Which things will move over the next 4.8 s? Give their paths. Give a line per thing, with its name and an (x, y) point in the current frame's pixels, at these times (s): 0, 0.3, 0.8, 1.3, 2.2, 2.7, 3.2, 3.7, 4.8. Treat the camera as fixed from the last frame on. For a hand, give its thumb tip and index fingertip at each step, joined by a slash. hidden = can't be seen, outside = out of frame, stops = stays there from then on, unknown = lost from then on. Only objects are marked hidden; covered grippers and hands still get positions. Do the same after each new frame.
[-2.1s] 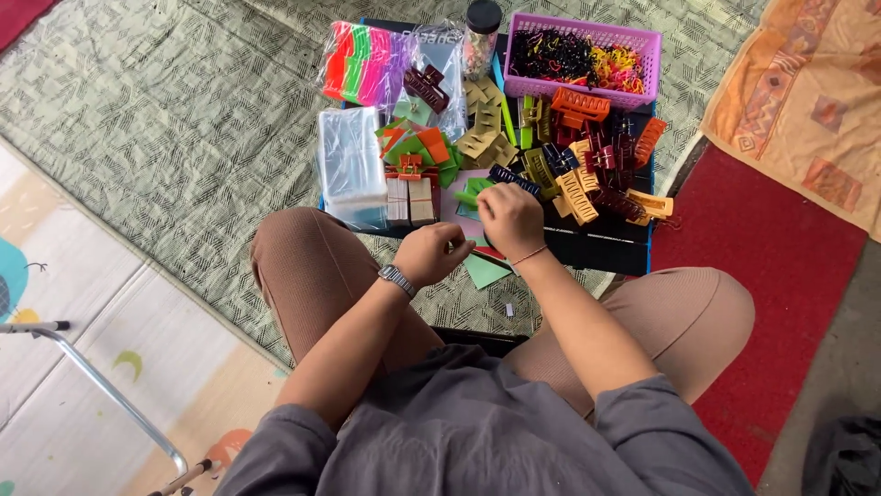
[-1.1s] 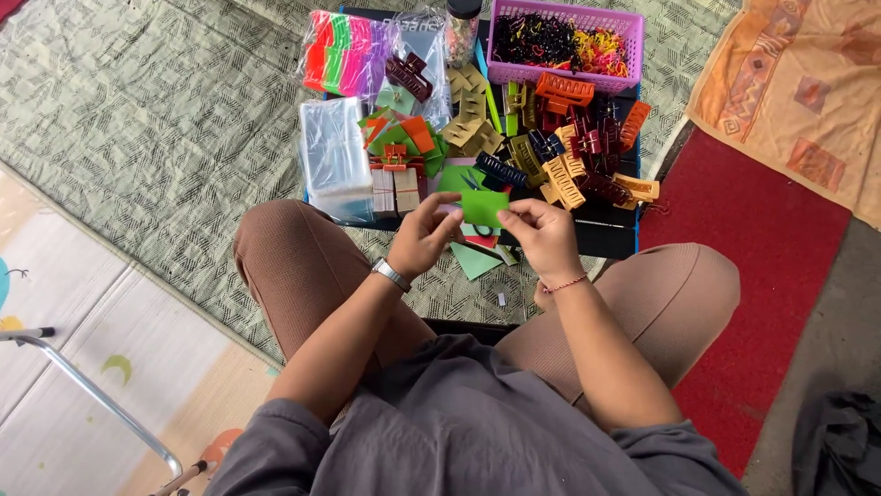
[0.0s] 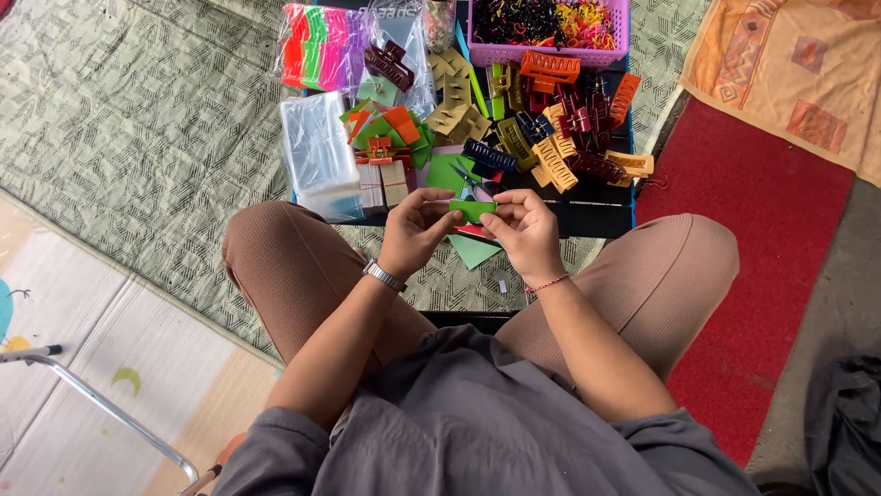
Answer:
small green paper card: (472, 211) (473, 212) (470, 215) (472, 220) (446, 203) (459, 242) (462, 240) (461, 240) (447, 227)
black-handled scissors: (472, 185) (472, 185) (472, 185) (472, 185) (472, 185) (466, 194) (464, 192) (467, 196) (518, 197)
left hand: (458, 214)/(451, 194) (461, 219)/(452, 191) (464, 224)/(445, 185) (463, 230)/(444, 190) (440, 217)/(440, 202) (441, 252)/(440, 245) (442, 255)/(440, 247) (443, 252)/(441, 242) (442, 237)/(436, 229)
right hand: (485, 217)/(499, 202) (485, 218)/(497, 202) (477, 224)/(492, 199) (474, 233)/(491, 207) (499, 205)/(514, 188) (478, 211)/(487, 203) (482, 208)/(492, 198) (476, 213)/(492, 202) (539, 198)/(519, 152)

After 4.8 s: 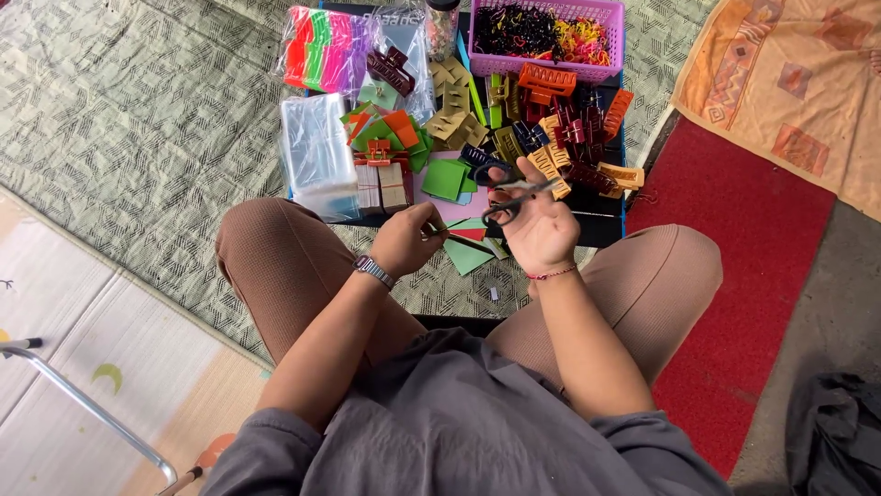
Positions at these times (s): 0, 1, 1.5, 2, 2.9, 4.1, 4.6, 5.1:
small green paper card: (446, 227) (448, 226) (447, 212) (441, 185) (445, 190) stops
black-handled scissors: (523, 194) (518, 192) (506, 198) (505, 191) (454, 239) (454, 236) stops
left hand: (441, 237)/(435, 229) (438, 237)/(435, 228) (443, 227)/(437, 220) (433, 200)/(425, 187) (436, 201)/(419, 181) (440, 206)/(425, 183) (442, 205)/(425, 182) (442, 200)/(432, 190)
right hand: (538, 201)/(520, 156) (508, 210)/(521, 165) (490, 212)/(511, 163) (479, 219)/(491, 186) (437, 255)/(445, 234) stops

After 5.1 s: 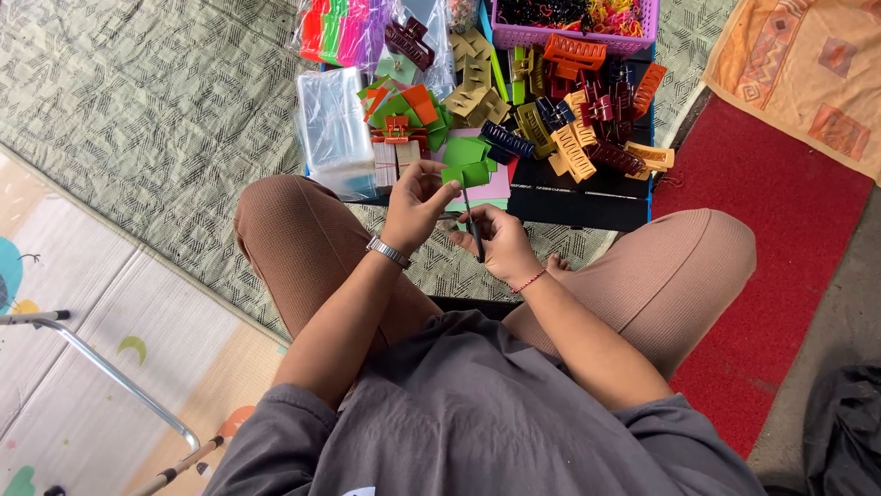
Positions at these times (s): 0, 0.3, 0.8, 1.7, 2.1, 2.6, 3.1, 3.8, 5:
left hand: (456, 185)/(445, 175) (456, 184)/(445, 202) (451, 183)/(440, 200) (444, 182)/(434, 196) (444, 183)/(435, 198) (446, 184)/(437, 200) (447, 191)/(438, 206) stops

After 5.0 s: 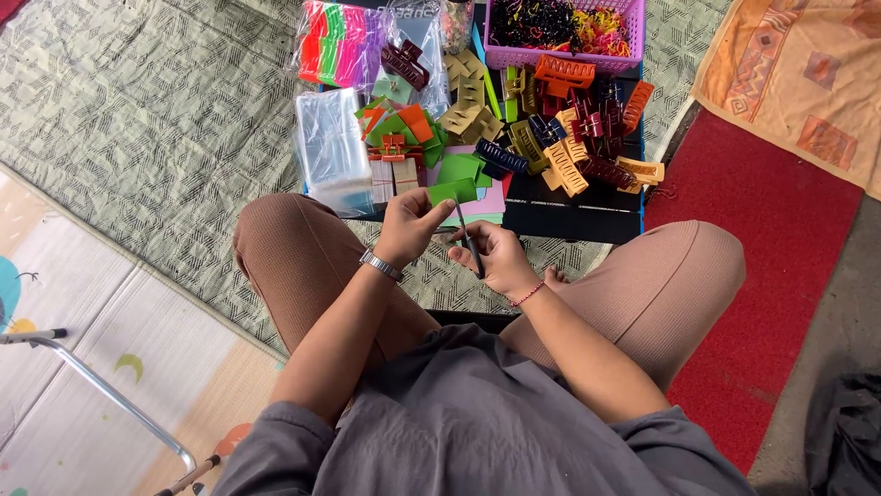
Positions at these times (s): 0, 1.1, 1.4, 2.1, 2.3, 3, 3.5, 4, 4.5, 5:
small green paper card: (452, 192) (452, 192) (418, 172) (454, 200) (464, 206) (467, 217) (464, 214) stops
black-handled scissors: (464, 231) (463, 232) (459, 231) (500, 199) (494, 187) (494, 187) (494, 187) (494, 187) (494, 187) hidden
left hand: (449, 204)/(439, 218) (451, 204)/(441, 216) (422, 180)/(421, 187) (452, 209)/(448, 204) (460, 214)/(458, 205) (460, 209)/(461, 213) (451, 200)/(447, 207) (456, 204)/(458, 206) (458, 203)/(462, 205) (447, 193)/(460, 202)
right hand: (445, 250)/(452, 236) (445, 254)/(452, 237) (452, 256)/(475, 225) (505, 213)/(503, 208) (478, 212)/(473, 211) (462, 226)/(472, 227) (472, 216)/(477, 209) (471, 216)/(472, 213) (465, 219)/(468, 217) (466, 201)/(464, 197)

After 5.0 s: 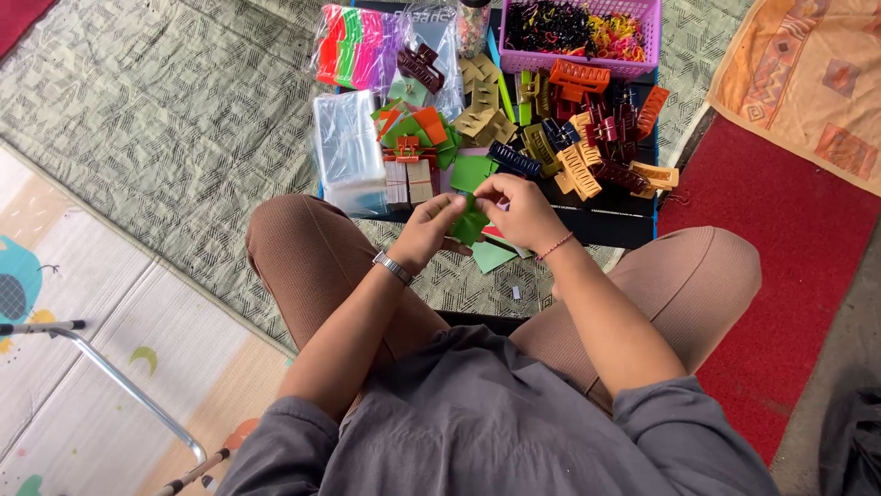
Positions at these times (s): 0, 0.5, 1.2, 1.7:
small green paper card: (469, 219) (421, 125) (407, 128) (408, 127)
left hand: (458, 195)/(471, 204) (443, 198)/(415, 163) stops
right hand: (477, 203)/(475, 199) (439, 117)/(438, 110) (425, 128)/(420, 122) (465, 156)/(463, 154)

